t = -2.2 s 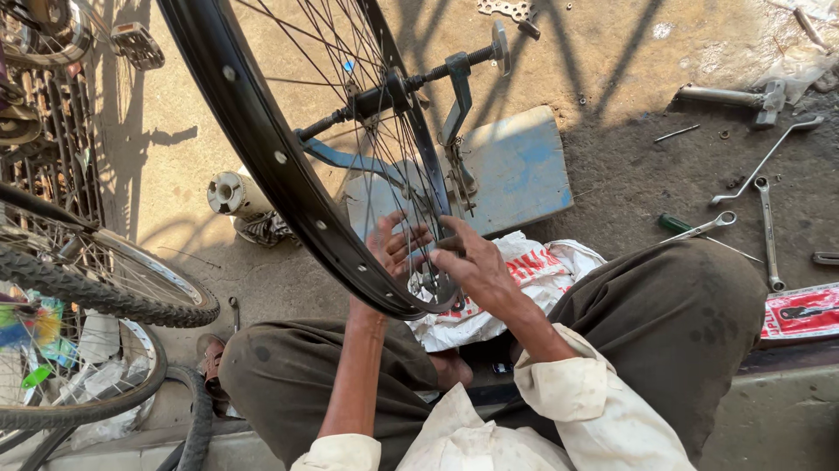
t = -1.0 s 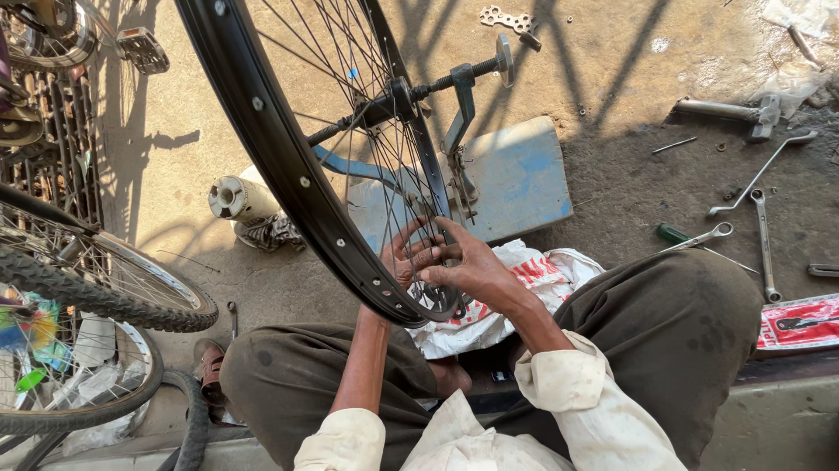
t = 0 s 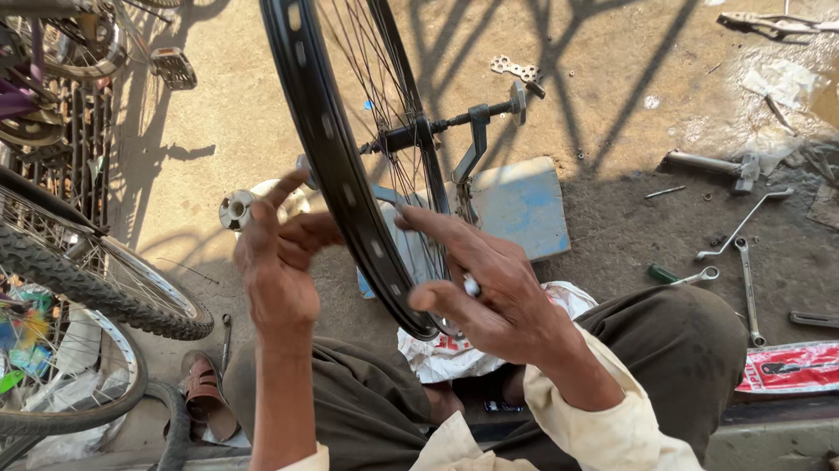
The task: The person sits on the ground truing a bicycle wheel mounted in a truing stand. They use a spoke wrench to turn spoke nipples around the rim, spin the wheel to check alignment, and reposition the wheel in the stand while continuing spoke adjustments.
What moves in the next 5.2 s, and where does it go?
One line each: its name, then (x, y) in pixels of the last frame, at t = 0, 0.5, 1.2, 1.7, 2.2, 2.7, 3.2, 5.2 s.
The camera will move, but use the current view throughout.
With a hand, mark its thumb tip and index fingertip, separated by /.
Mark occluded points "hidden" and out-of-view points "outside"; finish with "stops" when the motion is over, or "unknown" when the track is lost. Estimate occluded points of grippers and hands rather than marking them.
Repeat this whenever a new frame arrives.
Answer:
small metal spoke wrench: (471, 285) (491, 324) (506, 351) (537, 282) (583, 180) (588, 192) (588, 198) hidden
left hand: (276, 216)/(313, 188) (380, 148)/(380, 137) (377, 152)/(379, 136) (370, 152)/(372, 147) (363, 152)/(359, 154) (380, 165)/(363, 163) (370, 170)/(348, 178) unknown

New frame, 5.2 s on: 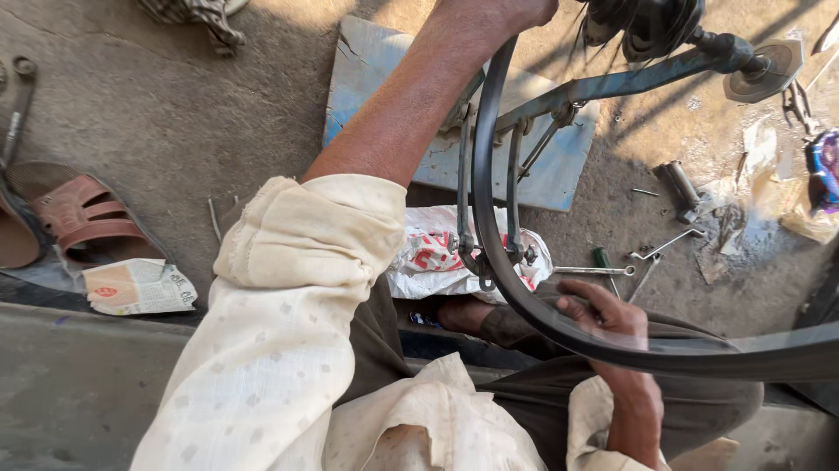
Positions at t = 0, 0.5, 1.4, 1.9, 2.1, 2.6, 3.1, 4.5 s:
black spoked bicycle wheel: hidden hidden (659, 16) (614, 20) (638, 29) (660, 49) (654, 49) (701, 51)
right hand: (560, 305)/(566, 282) (533, 322)/(548, 281) (528, 304)/(538, 271) (492, 270)/(514, 247) (488, 260)/(507, 237) (482, 229)/(495, 208) (484, 224)/(494, 206) (537, 180)/(541, 165)

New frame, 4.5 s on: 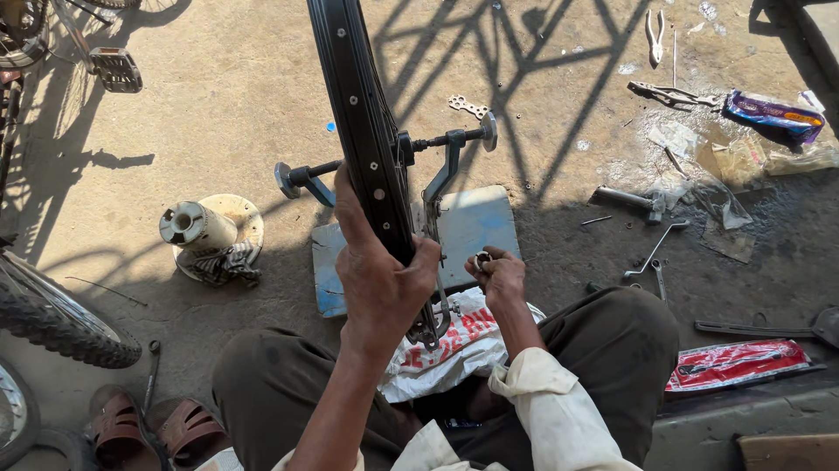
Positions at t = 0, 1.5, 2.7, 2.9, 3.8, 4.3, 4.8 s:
truing stand clamp screw with round knob: (286, 179) (286, 179) (311, 181) (310, 180) (323, 176) (321, 171) (322, 167)
left hand: (415, 240)/(339, 171) (416, 176)/(336, 102) (335, 137)/(330, 164) (325, 138)/(321, 158) (327, 127)/(331, 146) (333, 123)/(341, 146) (330, 113)/(332, 136)
right hand: (483, 255)/(483, 244) (468, 125)/(468, 134) (481, 106)/(489, 107) (483, 114)/(493, 125) (501, 117)/(504, 91) (504, 103)/(530, 68) (502, 94)/(523, 84)

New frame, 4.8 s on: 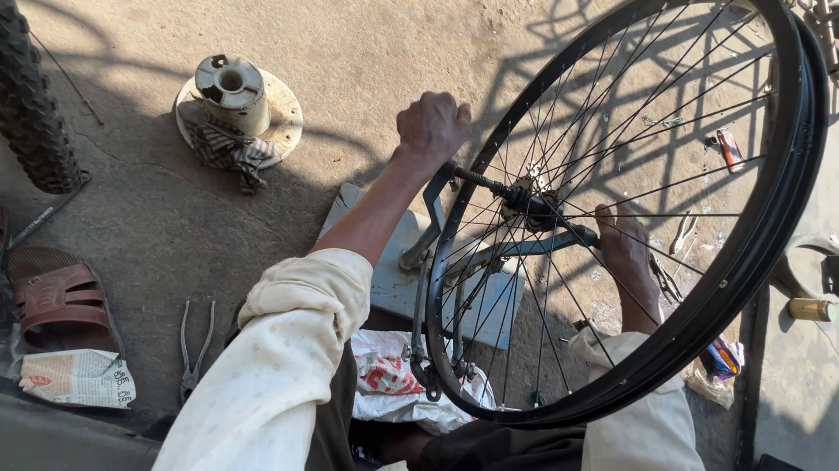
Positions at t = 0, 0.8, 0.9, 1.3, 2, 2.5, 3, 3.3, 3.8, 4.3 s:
black spoked bicycle wheel: (532, 205) (532, 205) (520, 195) (481, 189) (498, 191) (510, 190) (507, 187) (524, 153) (494, 25) outside
truing stand clamp screw with round knob: hidden (604, 244) (601, 246) (601, 241) (634, 251) (611, 247) (608, 245) (614, 252) stops
left hand: (468, 108)/(448, 126) (543, 129)/(525, 113) (549, 155)/(525, 125) (520, 165)/(477, 149) (537, 177)/(498, 152) (545, 188)/(518, 171) (537, 180)/(515, 173) (551, 138)/(524, 105) outside (36, 49)/outside
right hand: (605, 207)/(617, 209) (602, 203)/(593, 211) (594, 186)/(586, 199) (590, 197)/(583, 200) (610, 240)/(593, 224) (606, 231)/(586, 221) (613, 226)/(599, 218) (637, 229)/(634, 219) (469, 295)/(514, 217) (454, 359)/(560, 305)

